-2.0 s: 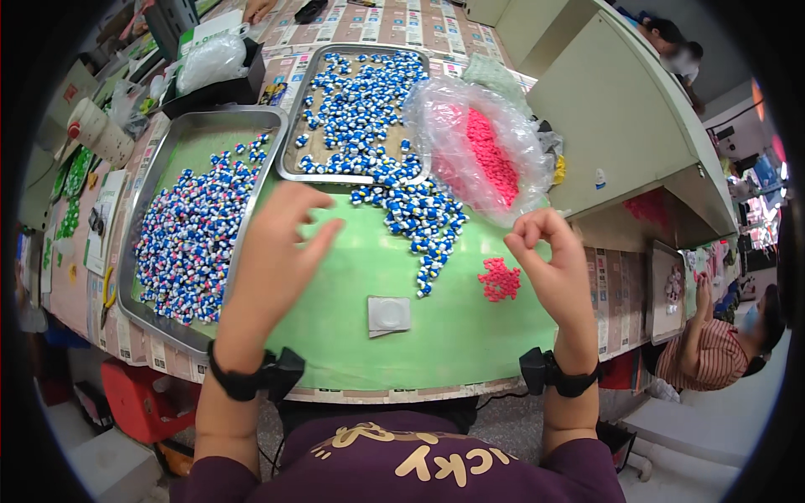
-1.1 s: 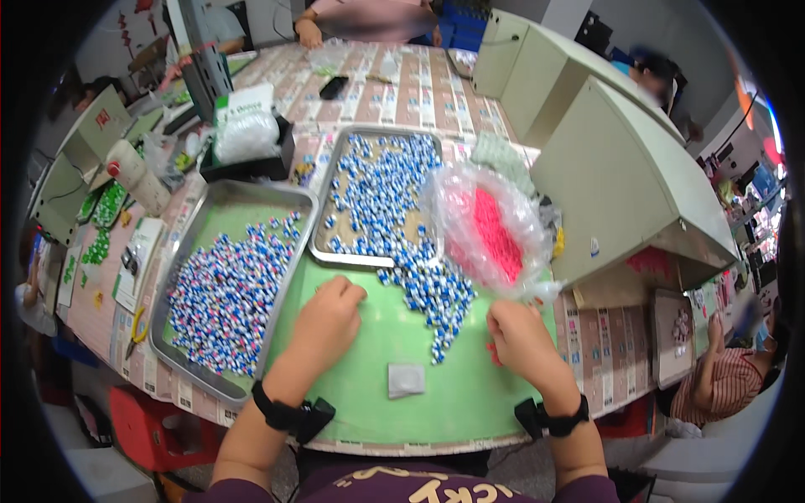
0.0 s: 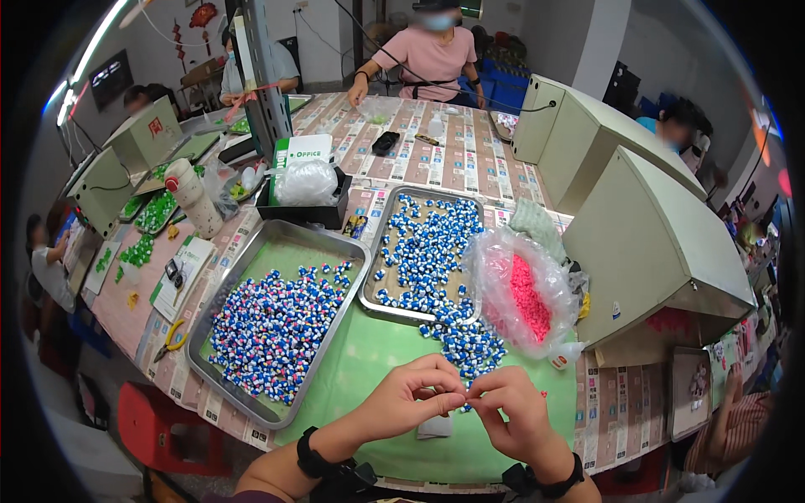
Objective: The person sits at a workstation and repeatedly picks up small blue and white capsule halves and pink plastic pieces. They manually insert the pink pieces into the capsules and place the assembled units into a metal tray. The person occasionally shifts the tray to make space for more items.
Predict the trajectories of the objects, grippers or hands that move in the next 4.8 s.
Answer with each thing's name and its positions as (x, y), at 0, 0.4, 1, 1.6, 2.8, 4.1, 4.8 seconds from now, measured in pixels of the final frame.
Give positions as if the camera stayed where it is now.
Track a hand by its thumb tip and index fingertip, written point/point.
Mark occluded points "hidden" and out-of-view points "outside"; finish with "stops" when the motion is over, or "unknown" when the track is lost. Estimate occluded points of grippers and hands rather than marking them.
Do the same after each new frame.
blue and white capsule piece: (462, 397) (458, 408) (404, 371) (457, 379) hidden hidden hidden
left hand: (460, 401)/(465, 399) (455, 416)/(459, 416) (402, 382)/(407, 363) (450, 394)/(448, 371) (263, 332)/(256, 325) (421, 368)/(402, 356) (394, 348)/(380, 336)
right hand: (475, 405)/(482, 406) (481, 417)/(484, 418) (464, 416)/(454, 417) (472, 387)/(493, 388) (537, 383)/(552, 378) (542, 383)/(551, 377) (506, 356)/(507, 343)

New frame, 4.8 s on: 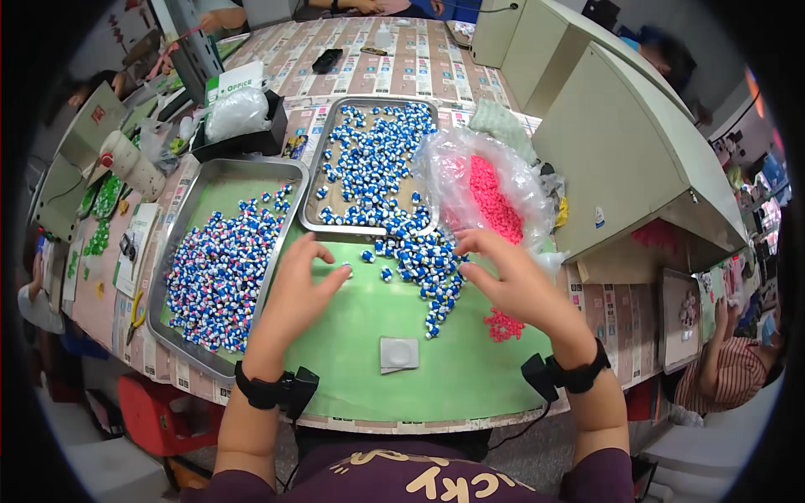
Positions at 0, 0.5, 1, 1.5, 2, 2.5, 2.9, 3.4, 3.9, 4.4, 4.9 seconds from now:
metal tray lined with brown paper: (372, 167) (372, 167) (372, 167) (372, 167) (372, 167) (372, 167) (372, 167) (372, 168) (373, 171) (372, 149) (380, 164)
left hand: (346, 273)/(329, 263) (324, 254)/(307, 245) (353, 231)/(340, 217) (436, 223)/(443, 202) (442, 219)/(443, 206) (437, 224)/(435, 215) (386, 218)/(390, 198) (329, 173)/(318, 174) (309, 164)/(313, 173) (307, 148)/(311, 159) (310, 165)/(314, 175)
right hand: (471, 271)/(472, 256) (481, 244)/(486, 219) (486, 232)/(488, 209) (483, 233)/(492, 205) (485, 233)/(496, 205) (487, 234)/(497, 204) (489, 237)/(497, 206) (488, 230)/(510, 203) (489, 226)/(516, 201) unknown

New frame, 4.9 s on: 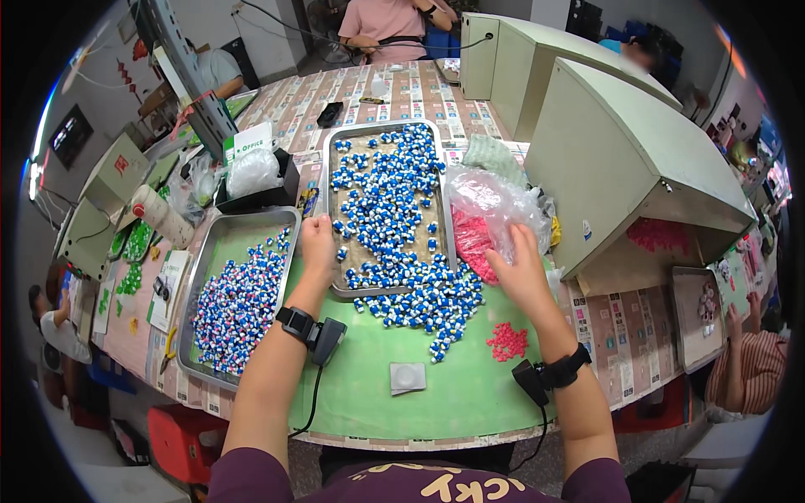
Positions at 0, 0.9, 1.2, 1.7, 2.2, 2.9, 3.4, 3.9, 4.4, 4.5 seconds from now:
metal tray lined with brown paper: (387, 207) (375, 196) (376, 190) (376, 182) (375, 177) (375, 167) (377, 163) (380, 163) (366, 159) (370, 163)
left hand: (323, 214)/(327, 223) (310, 216)/(315, 224) (309, 218)/(314, 224) (309, 223)/(315, 230) (308, 219)/(312, 227) (304, 227)/(308, 235) (302, 229)/(307, 231) (302, 237)/(307, 238) (291, 234)/(296, 234) (293, 234)/(299, 235)

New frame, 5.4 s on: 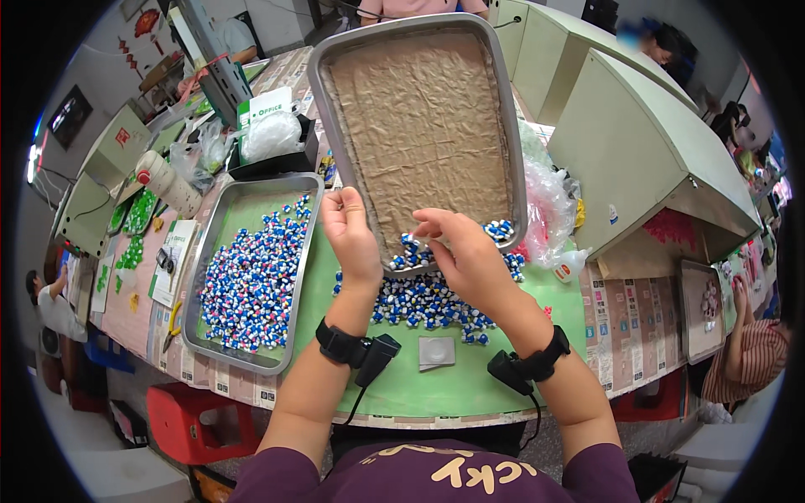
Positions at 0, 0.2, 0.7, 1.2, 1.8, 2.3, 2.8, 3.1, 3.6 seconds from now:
metal tray lined with brown paper: (421, 145) (427, 153) (434, 160) (411, 146) (423, 127) (426, 112) (438, 110) (368, 111) (360, 130)
left hand: (346, 188)/(352, 198) (352, 190)/(359, 201) (359, 190)/(368, 200) (337, 185)/(344, 195) (325, 194)/(332, 194) (329, 202)/(329, 200) (336, 204)/(333, 201) (300, 175)/(306, 176) (313, 144)/(309, 150)
right hand: (435, 244)/(422, 217) (421, 248)/(409, 217) (425, 255)/(397, 234) (517, 244)/(514, 227) (623, 288)/(624, 278) (640, 271)/(652, 250) (634, 269)/(644, 250) (626, 270)/(631, 254) (610, 280)/(612, 270)

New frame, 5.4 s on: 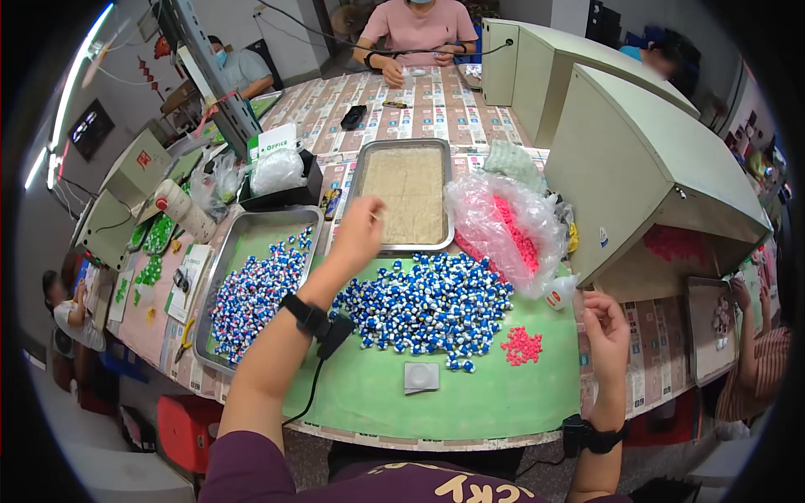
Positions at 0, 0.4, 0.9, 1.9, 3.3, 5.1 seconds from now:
blue and white capsule piece: hidden hidden hidden hidden (351, 331) (370, 319)
left hand: (380, 222)/(381, 207) (417, 264)/(423, 258) (401, 262)/(413, 258) (339, 323)/(349, 295) (357, 337)/(352, 323) (368, 320)/(375, 320)
right hand: (587, 312)/(587, 305) (532, 298)/(531, 289) (495, 299)/(490, 282) (476, 292)/(464, 282) (538, 350)/(542, 343) (540, 367)/(540, 360)

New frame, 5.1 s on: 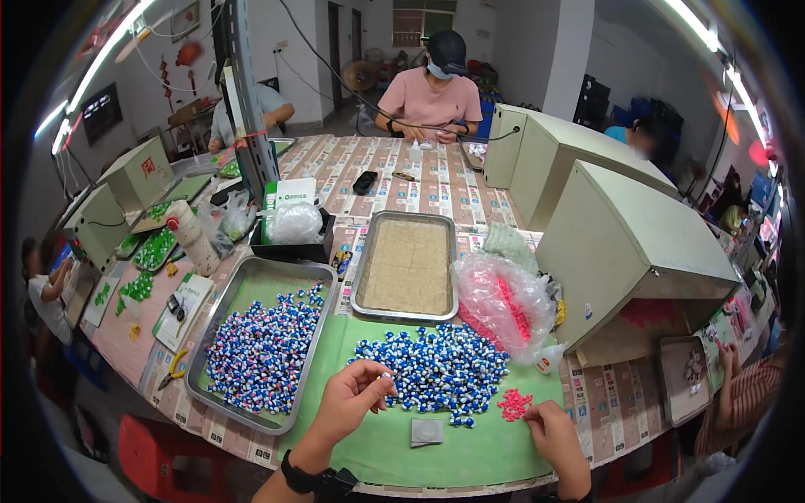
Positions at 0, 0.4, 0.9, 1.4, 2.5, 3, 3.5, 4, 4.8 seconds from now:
blue and white capsule piece: (386, 377) (421, 396) hidden hidden (397, 391) (395, 395) (404, 396) (416, 399) (421, 415)
tiny pink plastic piece: (526, 414) (527, 405) (494, 409) (450, 412) hidden hidden (436, 418) (420, 404) (418, 416)
left hand: (385, 377)/(389, 378) (421, 396)/(425, 390) (444, 411)/(453, 410) (441, 416)/(445, 407) (395, 398)/(399, 376) (392, 403)/(396, 381) (397, 404)/(399, 381) (410, 410)/(411, 388) (414, 423)/(416, 405)
right hand: (530, 423)/(530, 417) (529, 414)/(530, 406) (458, 418)/(455, 408) (456, 415)/(459, 408) (468, 427)/(471, 425) (454, 421)/(445, 420) (452, 421)/(451, 415) (428, 403)/(446, 405) (439, 417)/(460, 402)

